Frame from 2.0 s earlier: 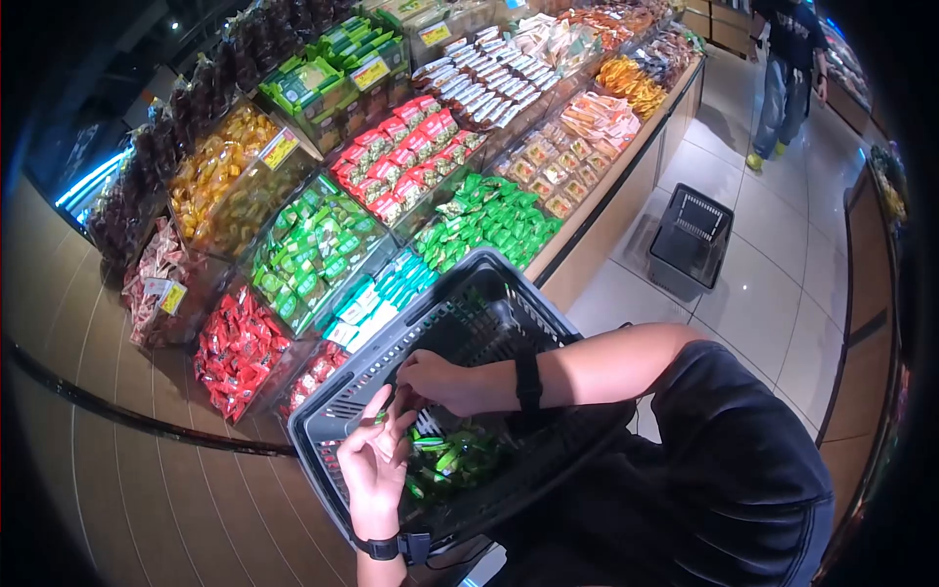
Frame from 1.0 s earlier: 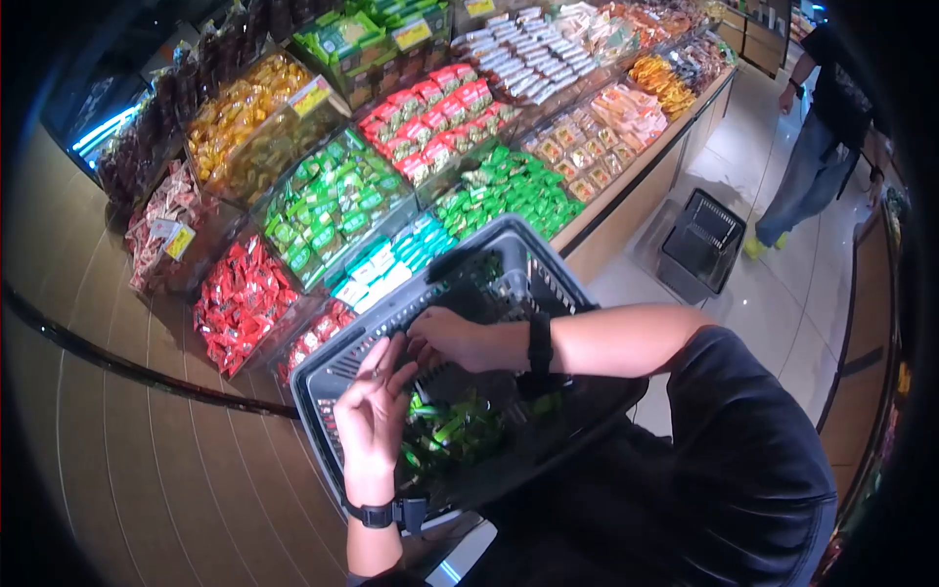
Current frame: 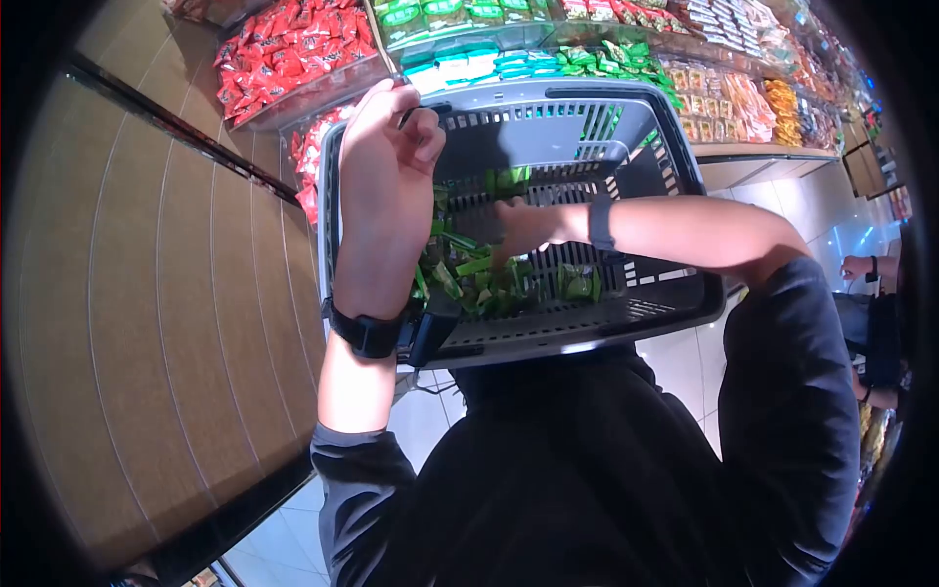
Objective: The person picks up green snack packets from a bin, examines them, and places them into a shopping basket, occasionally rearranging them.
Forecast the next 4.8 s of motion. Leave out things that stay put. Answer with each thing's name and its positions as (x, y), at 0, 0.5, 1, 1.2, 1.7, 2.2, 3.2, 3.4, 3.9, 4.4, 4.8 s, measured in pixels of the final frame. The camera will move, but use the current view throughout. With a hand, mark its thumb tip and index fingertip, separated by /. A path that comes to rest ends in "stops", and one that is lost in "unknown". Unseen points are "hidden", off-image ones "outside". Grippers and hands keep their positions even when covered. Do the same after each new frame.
bunch of green snack packets: (469, 267) (471, 267) (467, 260) (465, 209) (498, 149) (478, 136) (478, 157) (476, 156) (474, 147) (541, 149) (534, 152)
green snack packet: hidden hidden hidden hidden hidden (539, 95) (556, 125) (560, 133) (558, 116) outside outside
left hand: (396, 85)/(406, 93) (426, 99)/(414, 87) (436, 108)/(430, 102) (402, 106)/(403, 92) (497, 128)/(503, 117) (456, 128)/(452, 109) (502, 144)/(493, 122) (500, 142)/(496, 120) (518, 146)/(506, 126) (558, 153)/(539, 129) (550, 152)/(532, 127)
right hand: (497, 264)/(502, 214) (485, 287)/(505, 273) (490, 268)/(493, 253) (508, 213)/(515, 197) (531, 138)/(532, 138) (562, 107)/(557, 87) (558, 87)/(550, 107) (559, 85)/(551, 111) (578, 111)/(560, 101) outside outside

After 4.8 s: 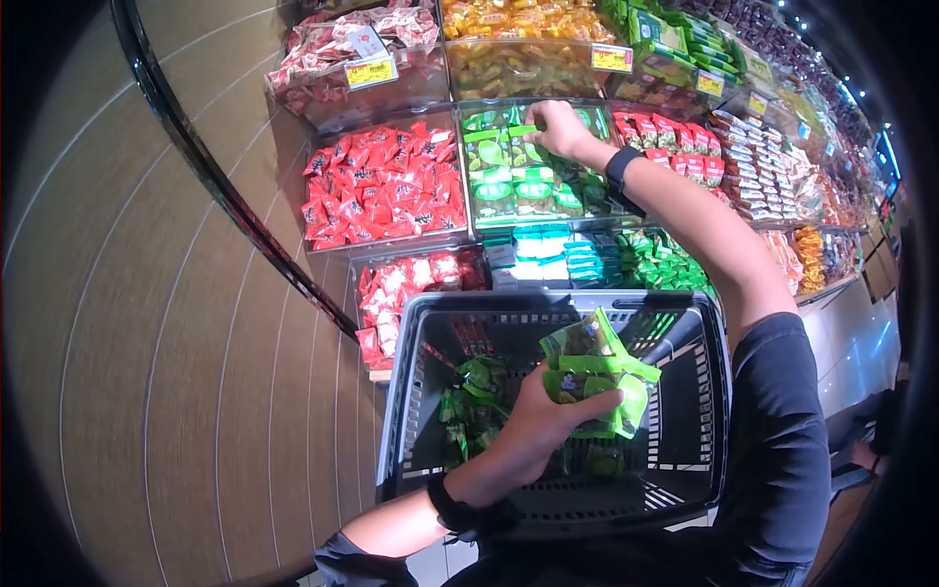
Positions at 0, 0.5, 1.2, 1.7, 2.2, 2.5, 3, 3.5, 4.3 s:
bunch of green snack packets: (599, 374) (587, 367) (582, 356) (584, 356) (590, 355) (586, 355) (587, 357) (585, 357) (573, 361)
green snack packet: (527, 147) (536, 122) hidden hidden hidden hidden hidden hidden hidden
left hand: (617, 395)/(604, 360) (610, 388)/(600, 356) (599, 361)/(592, 340) (603, 364)/(594, 347) (605, 368)/(595, 348) stops
right hand: (525, 138)/(531, 124) (535, 106)/(543, 105) (592, 253)/(594, 249) (555, 163)/(562, 144) (555, 146)/(553, 143) (545, 132)/(548, 125) (572, 136)/(566, 128) (590, 130)/(581, 125) (621, 368)/(626, 341)

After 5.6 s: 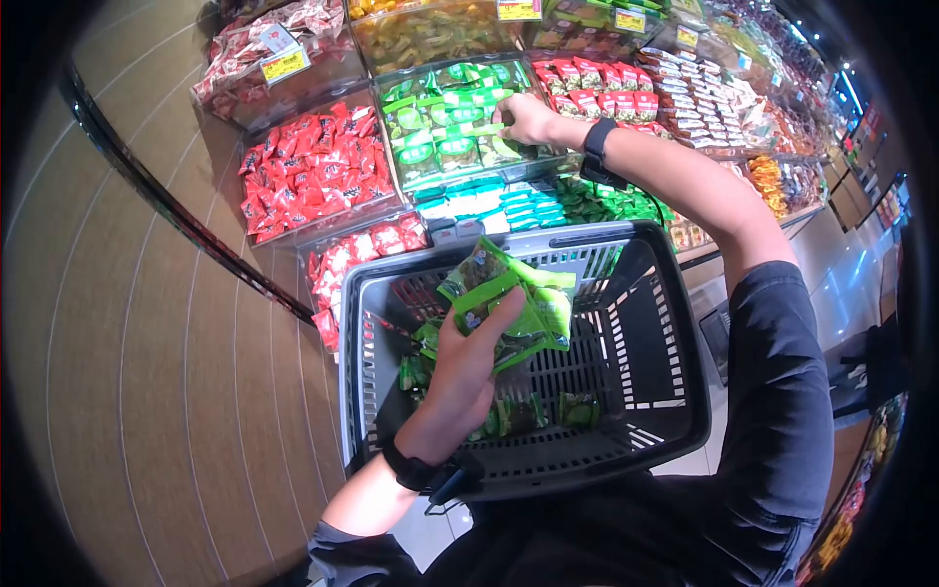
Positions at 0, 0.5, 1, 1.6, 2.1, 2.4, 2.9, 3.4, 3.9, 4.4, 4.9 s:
bunch of green snack packets: (509, 301) (519, 300) (513, 299) (519, 295) (525, 296) (513, 296) (518, 294) (516, 295) (505, 301) (502, 318) (503, 319)
green snack packet: (491, 114) (500, 89) (499, 101) hidden hidden hidden hidden hidden hidden hidden hidden
green snack packet: hidden hidden hidden hidden (565, 295) (555, 281) (454, 89) (439, 107) hidden hidden hidden
left hand: (518, 297)/(510, 281) (523, 298)/(516, 283) (513, 296)/(511, 281) (535, 289)/(529, 268) (538, 279)/(540, 268) (529, 282)/(525, 267) (518, 282)/(516, 270) (515, 285)/(517, 271) (503, 282)/(513, 268) (476, 293)/(500, 281) (529, 329)/(527, 304)
right hand: (498, 137)/(497, 124) (503, 73)/(504, 71) (507, 84)/(505, 72) (590, 310)/(602, 287) (572, 325)/(574, 259) (575, 277)/(578, 249) (454, 74)/(460, 66) (448, 87)/(448, 69) (572, 280)/(555, 258) (577, 258)/(560, 251) (563, 270)/(591, 283)

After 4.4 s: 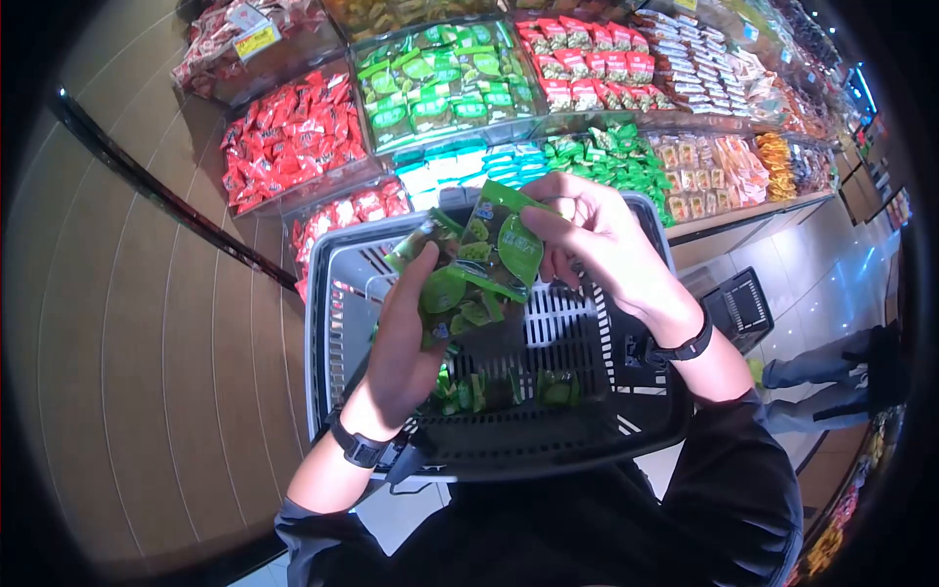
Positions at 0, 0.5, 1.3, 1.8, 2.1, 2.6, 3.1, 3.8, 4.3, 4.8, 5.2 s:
bunch of green snack packets: (455, 282) (453, 282) (457, 274) (459, 269) (466, 267) (474, 272) (444, 266) (470, 252) (468, 254) (476, 258) (469, 304)
green snack packet: (506, 238) (506, 254) (477, 96) stops
green snack packet: hidden hidden hidden hidden hidden hidden hidden (519, 233) (513, 234) (529, 239) (513, 268)
left hand: (424, 254)/(456, 242) (480, 293)/(482, 266) unknown
right hand: (530, 214)/(515, 208) (522, 229)/(554, 244) (472, 83)/(476, 76) (475, 95)/(476, 76) (478, 89)/(477, 56) (597, 287)/(540, 169) (483, 279)/(475, 276) (535, 244)/(535, 240) (537, 234)/(536, 229) (554, 225)/(545, 222) (535, 248)/(532, 246)

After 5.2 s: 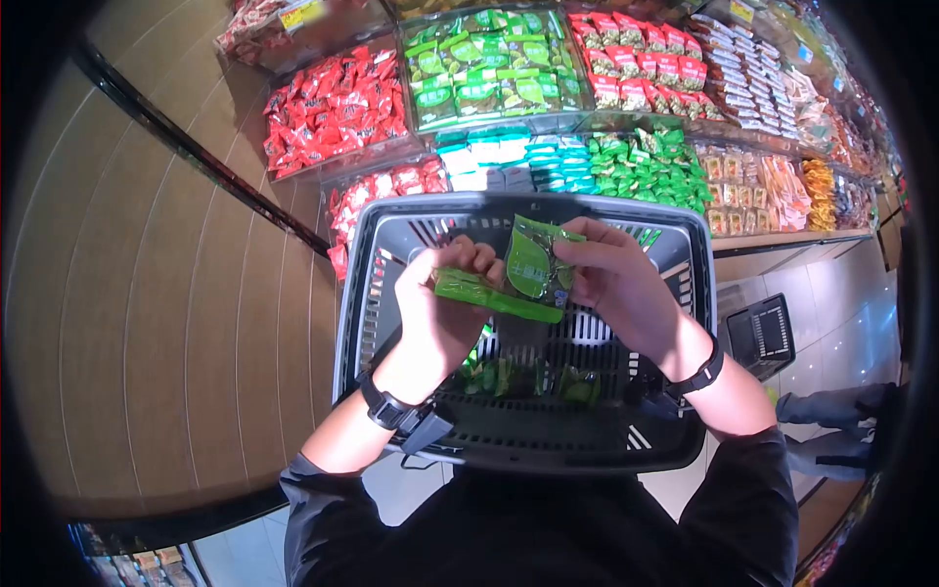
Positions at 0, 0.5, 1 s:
bunch of green snack packets: (491, 293) (478, 276) (491, 289)
green snack packet: (538, 264) (534, 290) (538, 266)
left hand: (448, 244)/(457, 263) (461, 237)/(502, 212) (491, 241)/(513, 227)
right hand: (562, 247)/(560, 245) (548, 265)/(550, 263) (559, 246)/(563, 242)

